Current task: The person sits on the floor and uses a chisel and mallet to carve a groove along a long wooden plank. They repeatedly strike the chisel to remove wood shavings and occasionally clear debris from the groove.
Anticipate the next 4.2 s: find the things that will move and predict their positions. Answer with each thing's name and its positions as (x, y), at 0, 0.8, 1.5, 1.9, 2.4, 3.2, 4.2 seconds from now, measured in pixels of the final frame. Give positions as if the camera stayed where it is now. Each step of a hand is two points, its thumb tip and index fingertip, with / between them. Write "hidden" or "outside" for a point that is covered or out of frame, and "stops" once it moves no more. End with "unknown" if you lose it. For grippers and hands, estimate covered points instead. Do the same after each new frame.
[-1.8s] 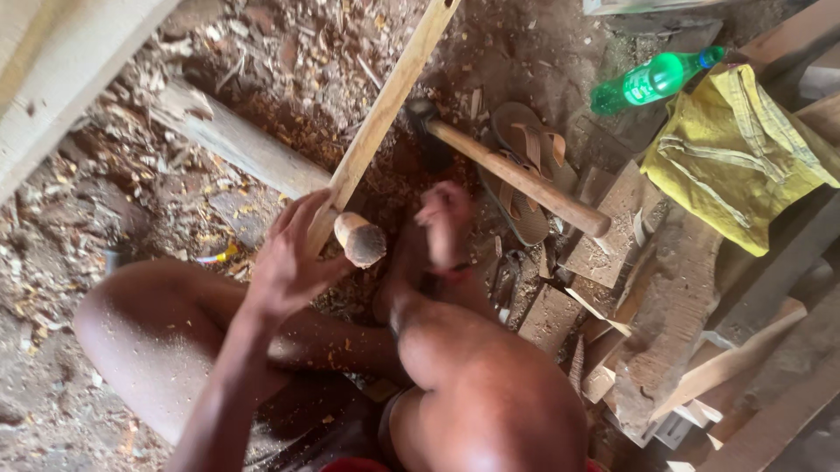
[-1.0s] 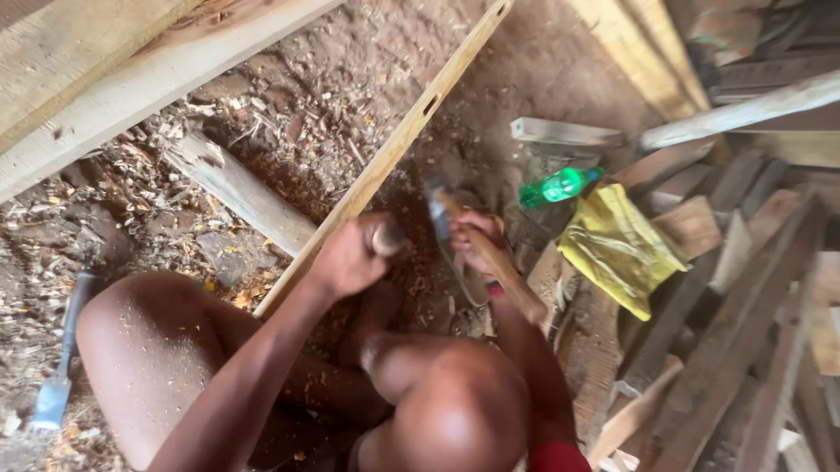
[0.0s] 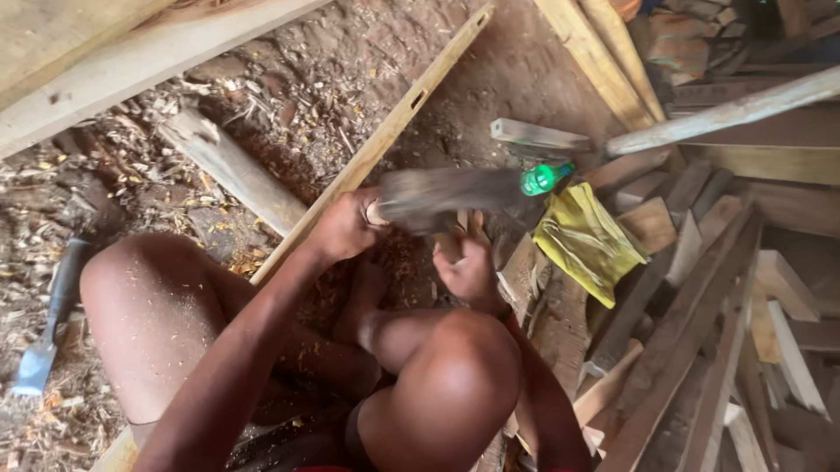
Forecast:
wooden-handled chisel: (374, 212) (311, 315) (320, 178) (345, 163) (361, 166) (354, 180) (374, 191)
iron-headed mallet (adze) with wooden handle: (453, 216) (472, 251) (458, 264) (465, 259) (460, 258) stops
left hand: (386, 233)/(389, 218) (330, 373)/(328, 351) (356, 177)/(344, 185) (375, 170)/(366, 177) (390, 166)/(379, 174) (373, 186)/(364, 192) (393, 193)/(400, 193)
right hand: (447, 235)/(450, 241) (456, 233)/(457, 232) (430, 238)/(431, 235) (439, 237)/(440, 234) (434, 234)/(435, 230) (430, 234)/(432, 232) (428, 229)/(430, 225)

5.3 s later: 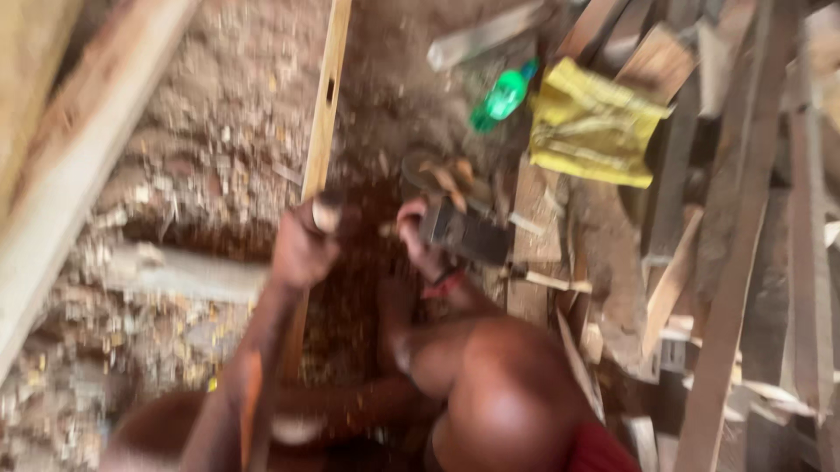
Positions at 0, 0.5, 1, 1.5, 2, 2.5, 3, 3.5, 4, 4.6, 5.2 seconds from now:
wooden-handled chisel: (323, 218) (344, 222) (327, 219) (327, 207) (320, 212) (305, 268) (263, 347) (294, 265) (302, 178) (296, 229) (258, 307)
iron-headed mallet (adze) with wooden handle: (444, 231) (447, 226) (467, 220) (400, 171) (749, 16) (452, 193) (439, 251) (470, 215) (457, 227) (472, 226) (472, 245)
left hand: (358, 225)/(359, 213) (370, 224)/(364, 216) (355, 215)/(349, 210) (353, 213)/(346, 202) (349, 216)/(341, 210) (335, 259)/(326, 266) (294, 304)/(292, 316) (305, 257)/(303, 233) (313, 194)/(305, 184) (324, 198)/(316, 199) (282, 317)/(276, 293)
right hand: (404, 219)/(400, 215) (410, 214)/(409, 206) (431, 207)/(428, 209) (398, 194)/(404, 180) outside (412, 210)/(419, 205) (405, 233)/(407, 232) (437, 204)/(433, 205) (424, 216)/(422, 215) (439, 212)/(438, 217) (442, 226)/(442, 232)

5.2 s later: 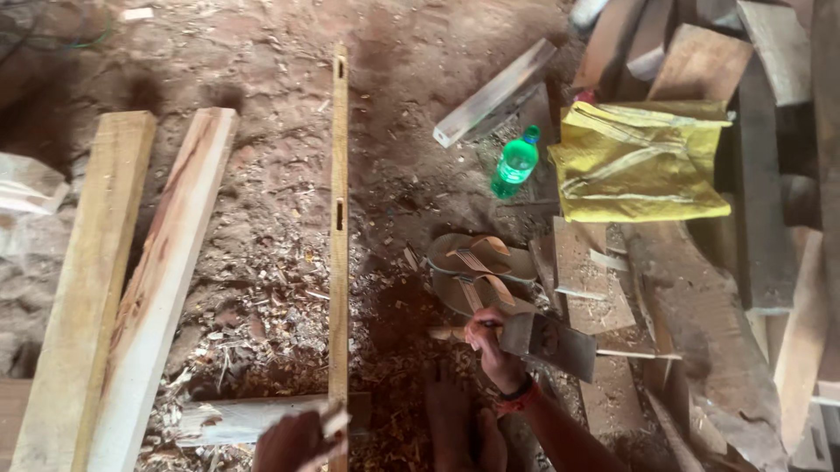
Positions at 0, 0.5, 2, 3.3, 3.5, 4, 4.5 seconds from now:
wooden-handled chisel: (319, 430) (311, 443) (296, 387) (353, 408) (361, 393) (363, 344) (360, 380)
iron-headed mallet (adze) with wooden handle: (514, 337) (520, 322) (541, 323) (527, 308) (603, 263) (512, 271) (666, 369)
left hand: (342, 438)/(335, 410) (334, 430)/(324, 428) (315, 354)/(312, 369) (383, 395)/(378, 395) (387, 385)/(385, 384) (393, 353)/(387, 338) (387, 384)/(378, 358)
right hand: (477, 322)/(478, 329) (479, 312)/(481, 330) (505, 312)/(505, 312) (487, 308)/(487, 308) (532, 270)/(539, 289) (477, 317)/(484, 313) (564, 434)/(539, 412)

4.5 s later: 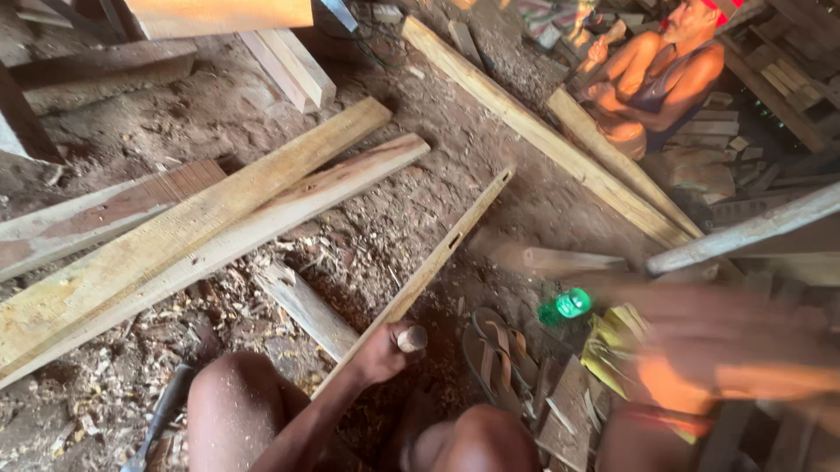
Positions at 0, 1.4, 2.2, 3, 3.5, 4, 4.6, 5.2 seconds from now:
wooden-handled chisel: (404, 341) (414, 333) hidden hidden (364, 373) (358, 344) (386, 342) (410, 339)
iron-headed mallet (adze) with wooden handle: (682, 321) (514, 363) (505, 336) (531, 366) (524, 359) (522, 356) (512, 356) (507, 365)
left hand: (419, 357)/(426, 337) (441, 334)/(429, 326) (440, 400)/(415, 377) (341, 466)/(334, 443) (386, 352)/(388, 351) (379, 344)/(375, 340) (406, 349)/(405, 346) (419, 345)/(412, 345)
right hand: (619, 342)/(609, 333) (494, 337)/(492, 344) (487, 312)/(492, 309) (509, 338)/(513, 338) (501, 333)/(505, 334) (500, 332)/(503, 333) (486, 332)/(491, 334) (481, 338)/(483, 341)

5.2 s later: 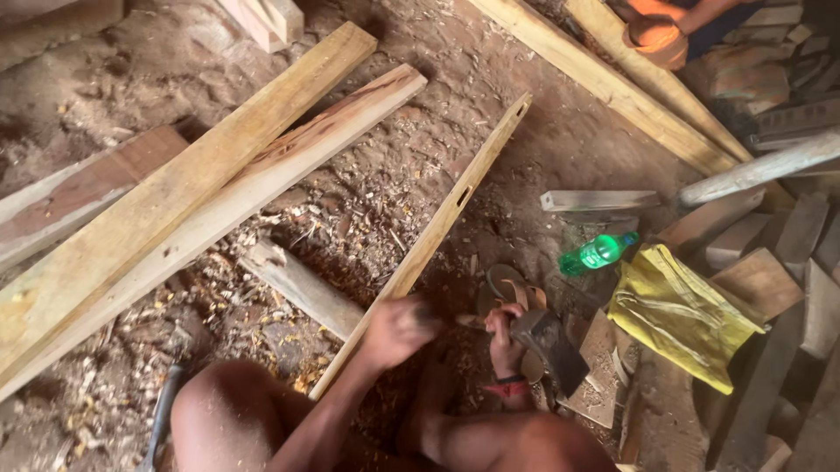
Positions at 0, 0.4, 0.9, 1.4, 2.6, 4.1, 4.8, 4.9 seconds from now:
wooden-handled chisel: (417, 317) (322, 329) (366, 241) (379, 281) (429, 305) (444, 278) (433, 285) (432, 285)
iron-headed mallet (adze) with wooden handle: (528, 334) (524, 347) (525, 345) (518, 336) (511, 338) hidden (677, 262) (651, 256)
left hand: (428, 323)/(420, 324) (343, 311)/(345, 319) (398, 253)/(391, 242) (411, 281)/(394, 289) (446, 319)/(442, 314) (451, 299)/(462, 277) (443, 297)/(441, 278) (442, 296)/(440, 277)
right hand: (498, 307)/(499, 310) (494, 324)/(497, 324) (494, 318)/(497, 320) (485, 308)/(492, 308) (477, 308)/(480, 318) unknown

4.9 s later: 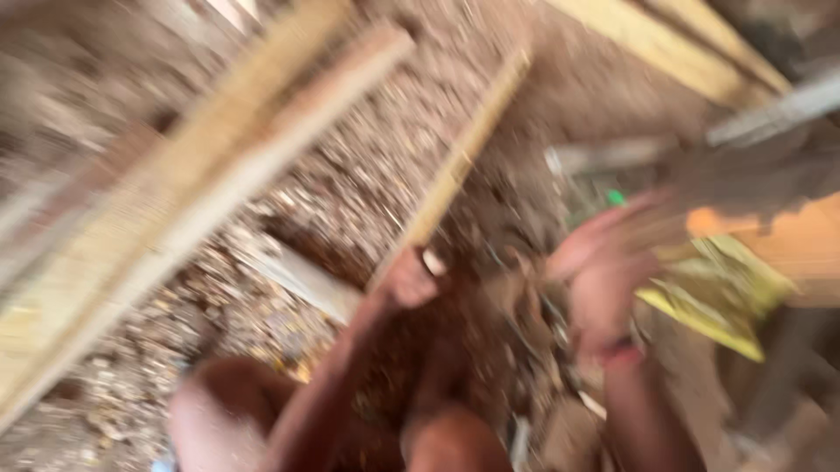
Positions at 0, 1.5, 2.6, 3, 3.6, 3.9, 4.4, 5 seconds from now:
wooden-handled chisel: (430, 262) (454, 242) (440, 238) (383, 285) (288, 323) (293, 325) (305, 328) (294, 332)
iron-headed mallet (adze) with wooden handle: (656, 223) (548, 310) (542, 331) (548, 343) (541, 335) (532, 335) (529, 342) (541, 348)
left hand: (442, 273)/(439, 254) (449, 248)/(452, 236) (444, 247)/(431, 244) (430, 288)/(430, 280) (352, 334)/(341, 324) (346, 333)/(351, 318) (347, 337)/(359, 329) (337, 341)/(365, 322)
right hand: (580, 242)/(584, 237) (516, 288)/(518, 288) (515, 306)/(510, 309) (522, 312)/(515, 314) (513, 307)/(511, 309) (503, 305)/(500, 306) (501, 310)/(500, 310) (517, 316)/(511, 319)

